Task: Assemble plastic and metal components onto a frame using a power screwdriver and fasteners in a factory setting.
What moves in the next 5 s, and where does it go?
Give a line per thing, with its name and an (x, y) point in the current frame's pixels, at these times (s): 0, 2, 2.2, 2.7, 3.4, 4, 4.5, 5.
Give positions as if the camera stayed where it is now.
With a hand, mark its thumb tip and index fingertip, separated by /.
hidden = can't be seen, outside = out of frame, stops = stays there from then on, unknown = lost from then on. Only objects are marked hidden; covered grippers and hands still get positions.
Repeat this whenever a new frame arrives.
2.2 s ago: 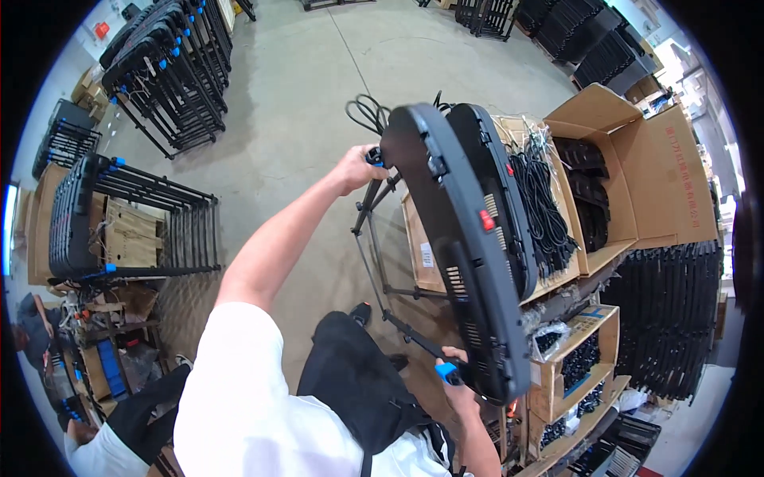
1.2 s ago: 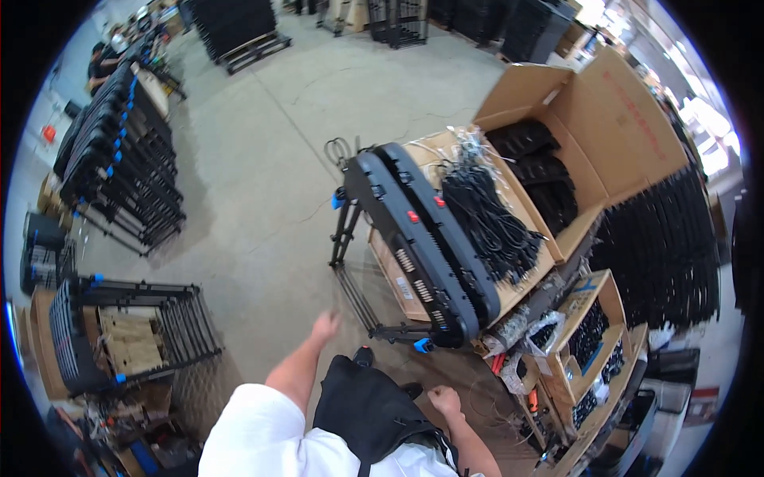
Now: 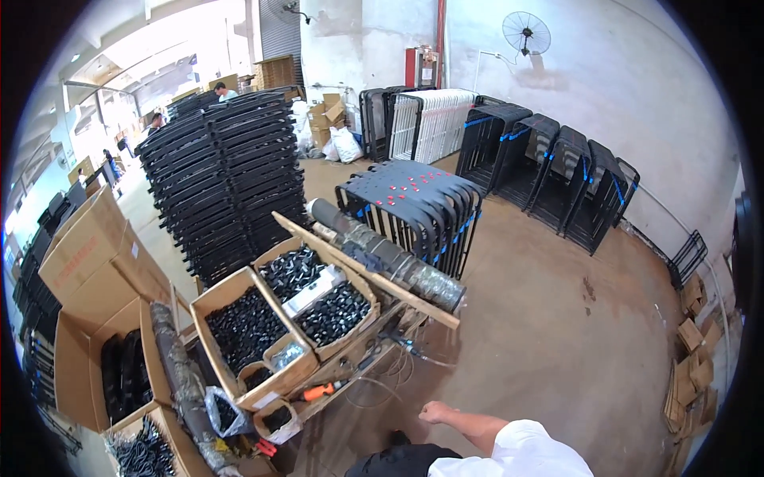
black metal frame with blue clips: hidden (467, 196) (487, 209) (518, 248) (497, 262) (259, 211) (247, 281) (264, 287)
left hand: outside (357, 378)/(349, 378) (420, 286)/(421, 285) (523, 252)/(523, 259) (480, 273)/(476, 280) (209, 395)/(216, 400) (202, 428)/(200, 432) (198, 436)/(193, 438)
right hand: (420, 419)/(422, 418) (487, 197)/(494, 202) (501, 212)/(509, 221) (530, 287)/(520, 297) (506, 318)/(492, 327) (469, 237)/(467, 249) (414, 288)/(413, 293) (410, 330)/(406, 325)

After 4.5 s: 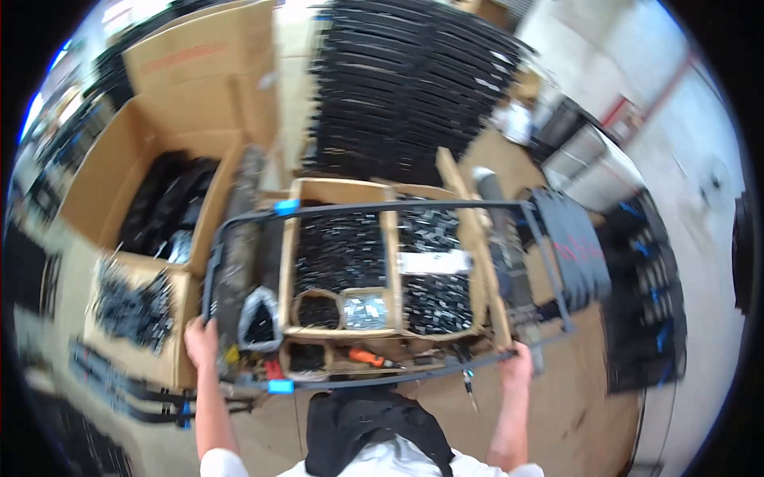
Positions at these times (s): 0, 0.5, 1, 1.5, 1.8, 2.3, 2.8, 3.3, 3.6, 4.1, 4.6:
black metal frame with blue clips: (376, 207) (381, 220) (380, 217) (403, 220) stops
pneumatic power screwdriver: (464, 361) (457, 359) (451, 358) (494, 395) (554, 371) (560, 351) (555, 355) (556, 355) (563, 352) (543, 237) (526, 207)
left hand: (215, 321)/(209, 320) (205, 323)/(196, 319) (295, 288)/(295, 282) (477, 310)/(476, 310) (563, 334)/(559, 336) (575, 338)/(571, 342) (570, 344)/(566, 346) (572, 345)/(567, 348) (579, 340)/(574, 345) (552, 222)/(550, 231) (535, 194)/(533, 201)
right hand: (518, 344)/(513, 347) (479, 368)/(478, 358) (445, 360)/(454, 355) (496, 403)/(499, 402) (554, 380)/(552, 382) (560, 355)/(560, 351) (552, 358)/(556, 352) (550, 364)/(552, 367) (555, 359)/(556, 362) (543, 246)/(542, 257) (526, 216)/(526, 225)

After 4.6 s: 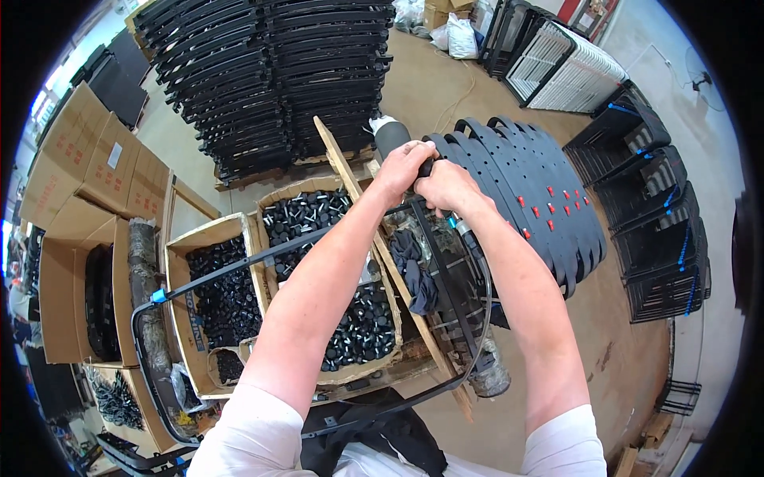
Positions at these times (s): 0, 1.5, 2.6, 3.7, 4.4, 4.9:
pneumatic power screwdriver: (426, 171) (321, 211) (239, 239) (256, 341) (310, 458) (314, 457)
left hand: (431, 146)/(436, 157) (314, 183)/(326, 189) (230, 215)/(244, 215) (251, 318)/(261, 323) (308, 447)/(315, 445) (311, 447)/(317, 445)
right hand: (425, 188)/(431, 201) (313, 236)/(333, 237) (232, 255)/(255, 254) (262, 368)/(277, 358) (311, 472)/(331, 465) (315, 472)/(332, 460)

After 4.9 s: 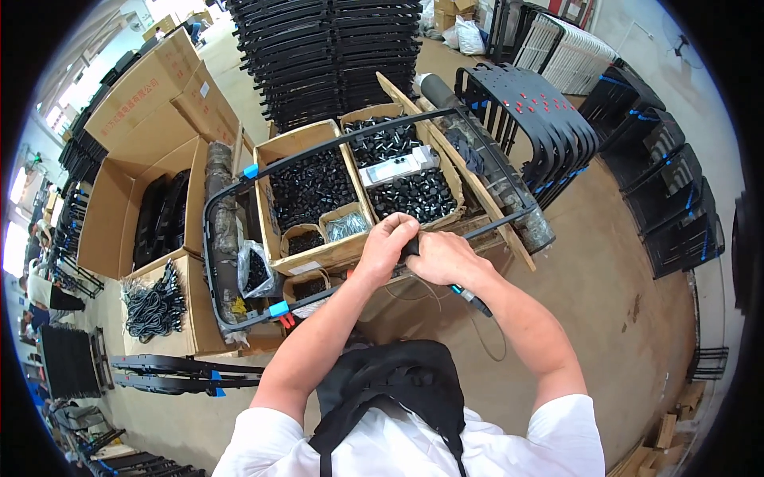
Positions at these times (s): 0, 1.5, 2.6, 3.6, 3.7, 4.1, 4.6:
pneumatic power screwdriver: (413, 247) (331, 233) (273, 226) stops
left hand: (413, 225)/(417, 228) (317, 211)/(318, 215) (265, 211)/(270, 226) (265, 205)/(263, 221) stops
right hand: (415, 262)/(427, 260) (334, 247)/(338, 219) (280, 239)/(272, 212) (273, 234)/(272, 201) (272, 233)/(271, 202) (277, 234)/(272, 215) (278, 239)/(274, 218)

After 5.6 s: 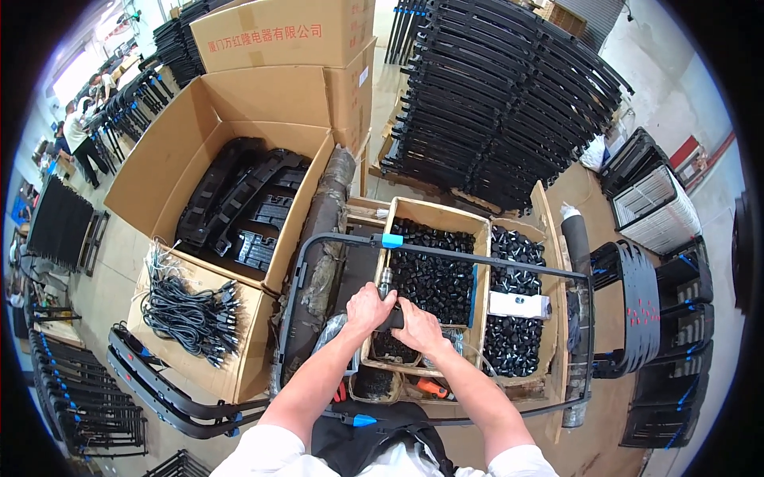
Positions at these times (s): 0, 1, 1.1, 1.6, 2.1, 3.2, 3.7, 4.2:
pneumatic power screwdriver: (389, 308) (392, 301) (394, 300) (402, 303) (401, 303) (377, 425) (353, 456) (356, 447)
left hand: (395, 293)/(373, 296) (397, 286)/(371, 284) (400, 284)/(371, 281) (407, 282)/(382, 279) (406, 284)/(384, 282) (379, 414)/(365, 404) (354, 450)/(349, 446) (358, 442)/(352, 438)
right hand: (396, 330)/(403, 299) (395, 324)/(406, 289) (397, 323)/(408, 287) (400, 320)/(403, 294) (400, 322)/(405, 299) (380, 444)/(381, 425) (362, 474)/(361, 451) (360, 469)/(367, 442)

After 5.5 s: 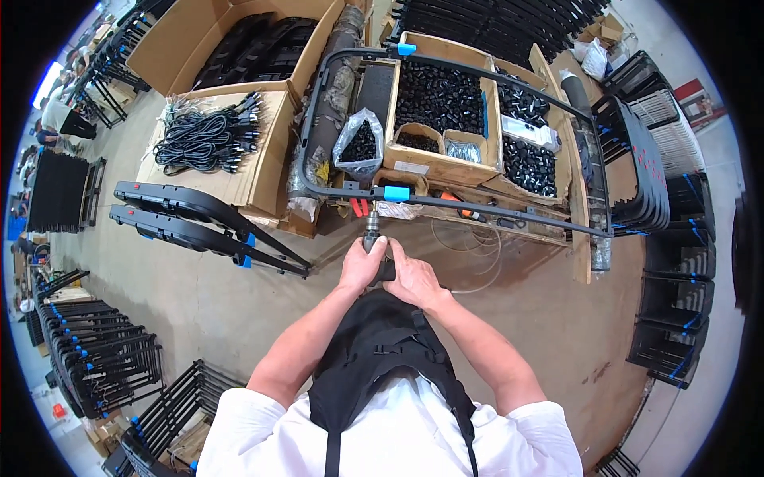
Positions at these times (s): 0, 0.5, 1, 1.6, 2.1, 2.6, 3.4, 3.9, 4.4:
pneumatic power screwdriver: (378, 259) (379, 255) (378, 259) (389, 270) (390, 270) (393, 264) (393, 256) (394, 263) (390, 271)
left hand: (382, 239)/(373, 248) (384, 238)/(374, 244) (383, 245)/(374, 251) (396, 252)/(386, 259) (397, 249)/(386, 257) (397, 246)/(387, 254) (399, 237)/(388, 243) (400, 244)/(392, 250) (396, 253)/(390, 258)
right hand: (386, 285)/(395, 240) (387, 283)/(388, 259) (386, 288)/(389, 267) (392, 296)/(403, 261) (396, 294)/(405, 259) (401, 290)/(409, 255) (403, 281)/(404, 252) (403, 290)/(404, 262) (402, 294)/(404, 264)

